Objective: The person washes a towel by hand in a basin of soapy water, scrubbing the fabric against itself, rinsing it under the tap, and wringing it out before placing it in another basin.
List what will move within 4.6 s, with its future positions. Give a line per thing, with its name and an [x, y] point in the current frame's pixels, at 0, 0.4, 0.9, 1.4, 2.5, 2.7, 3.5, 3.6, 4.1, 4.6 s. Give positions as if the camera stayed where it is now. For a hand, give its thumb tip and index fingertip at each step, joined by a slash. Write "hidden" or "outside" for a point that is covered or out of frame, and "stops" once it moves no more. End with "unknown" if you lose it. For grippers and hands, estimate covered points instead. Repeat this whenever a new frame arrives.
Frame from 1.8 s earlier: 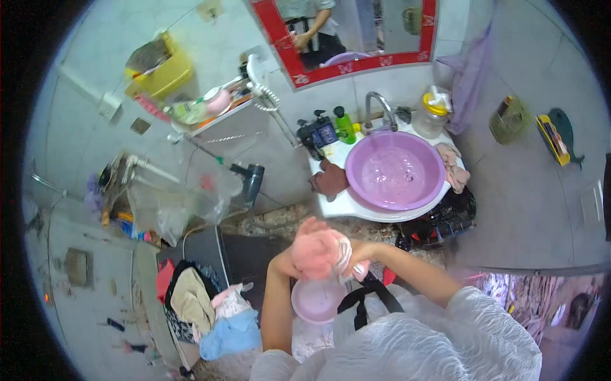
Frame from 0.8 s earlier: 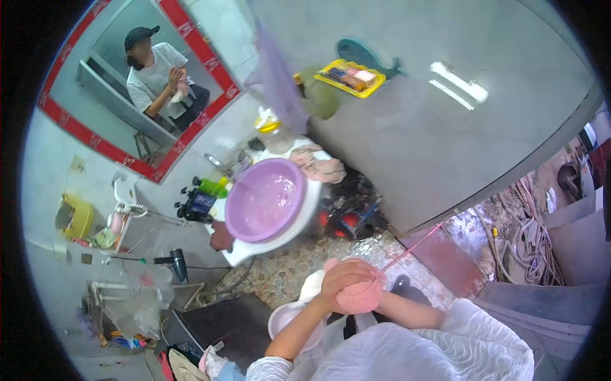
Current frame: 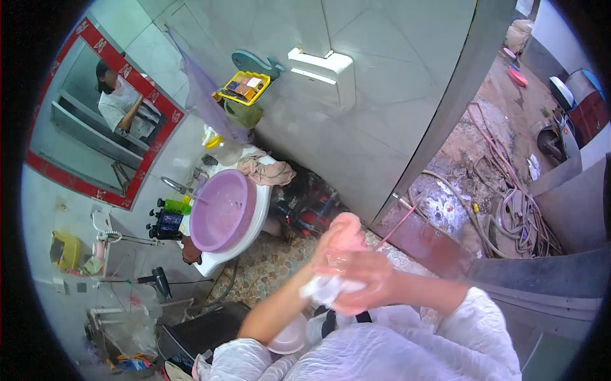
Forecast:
pink and cream towel: [342, 265] [345, 246] [357, 250] [353, 257] [362, 301] [364, 299] [350, 276] [346, 271] [349, 253] [331, 253]
left hand: [347, 226]/[355, 228] [361, 224]/[361, 227] [379, 234]/[377, 235] [372, 244]/[364, 244] [364, 332]/[373, 326] [365, 320]/[373, 308] [365, 230]/[367, 233] [372, 225]/[370, 229] [368, 223]/[363, 223] [341, 232]/[340, 233]
right hand: [338, 296]/[338, 293] [327, 290]/[328, 287] [333, 282]/[337, 281] [328, 280]/[327, 278] [372, 271]/[358, 271] [376, 273]/[362, 270] [343, 329]/[344, 323] [335, 321]/[336, 317] [336, 286]/[335, 283] [335, 284]/[331, 282]

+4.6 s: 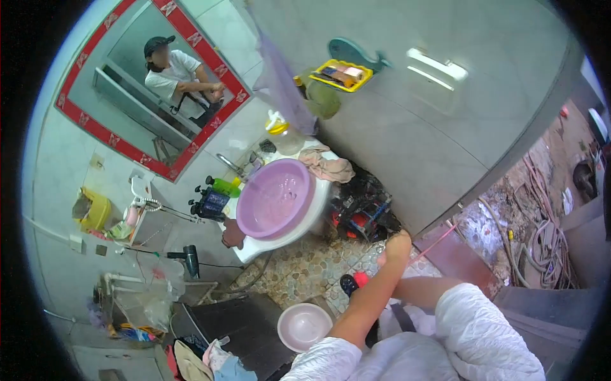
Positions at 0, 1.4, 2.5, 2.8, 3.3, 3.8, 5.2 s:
pink and cream towel: [384, 258] [272, 200] stops
red broom with pink handle: [420, 254] [420, 254] [416, 260] [429, 256] [389, 259] [405, 222] [378, 204]
left hand: [403, 238]/[401, 239] [367, 264]/[364, 268] [374, 292]/[375, 294] [382, 288]/[382, 289] [375, 280]/[373, 281] [337, 285]/[337, 286] [259, 245]/[260, 247]
right hand: [384, 290]/[380, 287] [439, 314]/[438, 315] [416, 257]/[415, 260] [414, 266]/[415, 269] [393, 266]/[395, 266] [408, 249]/[410, 251] [333, 213]/[340, 216]

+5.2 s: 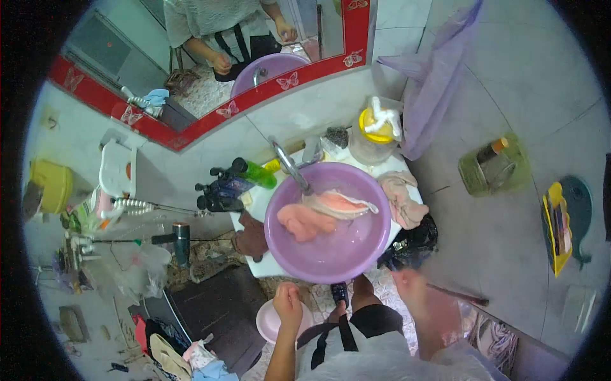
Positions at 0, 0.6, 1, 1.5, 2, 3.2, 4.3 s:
pink and cream towel: [323, 212] [319, 208] [317, 221] [327, 226] [316, 222] [324, 215] [294, 209]
left hand: [293, 286]/[294, 289] [322, 223]/[319, 210] [300, 273]/[308, 264] [330, 211]/[328, 206] [326, 202]/[330, 201] [339, 233]/[334, 229] [282, 228]/[280, 218]
right hand: [394, 274]/[399, 278] [333, 206]/[331, 197] [355, 180]/[355, 180] [333, 212]/[331, 198] [323, 199]/[330, 197] [344, 222]/[347, 223] [346, 194]/[331, 186]

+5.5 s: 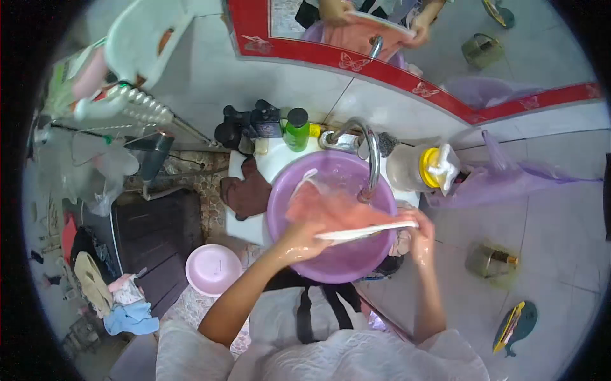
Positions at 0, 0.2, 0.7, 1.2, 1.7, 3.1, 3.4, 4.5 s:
pink and cream towel: [342, 215] [333, 216] [330, 212] [330, 200] [330, 204] stops
left hand: [333, 235]/[334, 223] [318, 207]/[317, 200] [329, 198]/[323, 191] [319, 200]/[318, 190] [327, 207]/[325, 191] [330, 207]/[328, 188] [327, 202]/[326, 184] [329, 208]/[323, 189]
right hand: [412, 222]/[407, 215] [369, 206]/[369, 203] [334, 203]/[343, 192] [358, 198]/[354, 197] [336, 205]/[352, 195] [337, 212]/[351, 199] [330, 204]/[339, 188] [332, 213]/[348, 196]

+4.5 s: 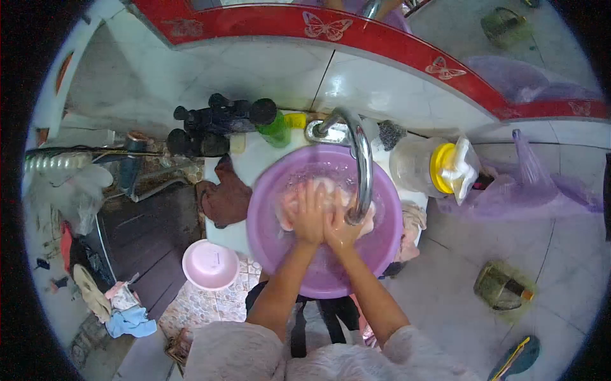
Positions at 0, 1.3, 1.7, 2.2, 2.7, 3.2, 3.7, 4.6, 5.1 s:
pink and cream towel: [325, 207] [359, 246] [327, 219] [344, 212] [337, 200] [338, 220] [347, 234] [347, 275] [340, 267]
left hand: [325, 209]/[319, 188] [351, 242]/[354, 229] [295, 199]/[322, 197] [342, 239]/[325, 193] [324, 225]/[317, 198] [319, 248]/[319, 212] [331, 253]/[308, 213] [339, 294]/[345, 263] [337, 302]/[347, 283]
right hand: [330, 214]/[349, 194] [377, 217]/[351, 212] [364, 193]/[336, 187] [377, 206]/[362, 189] [345, 187]/[363, 152] [374, 220]/[351, 198] [379, 252]/[372, 231] [364, 246]/[357, 223] [359, 244]/[349, 227]

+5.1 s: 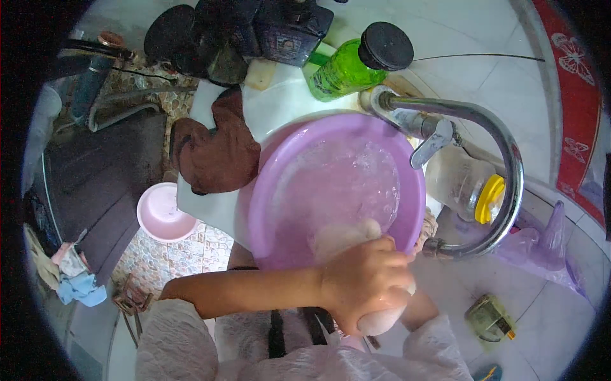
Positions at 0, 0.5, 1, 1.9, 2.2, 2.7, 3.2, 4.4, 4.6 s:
pink and cream towel: [368, 276] [383, 286] [366, 257] [361, 278] [355, 282] [387, 243] [374, 263] [356, 249] [362, 253]
left hand: [365, 322]/[386, 305] [381, 328]/[402, 298] [358, 259]/[358, 220] [380, 245]/[377, 249] [356, 270]/[358, 267] [359, 216]/[355, 198] [366, 294]/[382, 267] [340, 248]/[321, 208] [342, 255]/[330, 216]
right hand: [390, 249]/[375, 222] [385, 240]/[366, 221] [388, 253]/[386, 238] [364, 308]/[359, 301] [361, 311]/[351, 307] [411, 248]/[422, 248] [405, 244]/[380, 220] [354, 259]/[378, 243] [357, 268]/[378, 254]

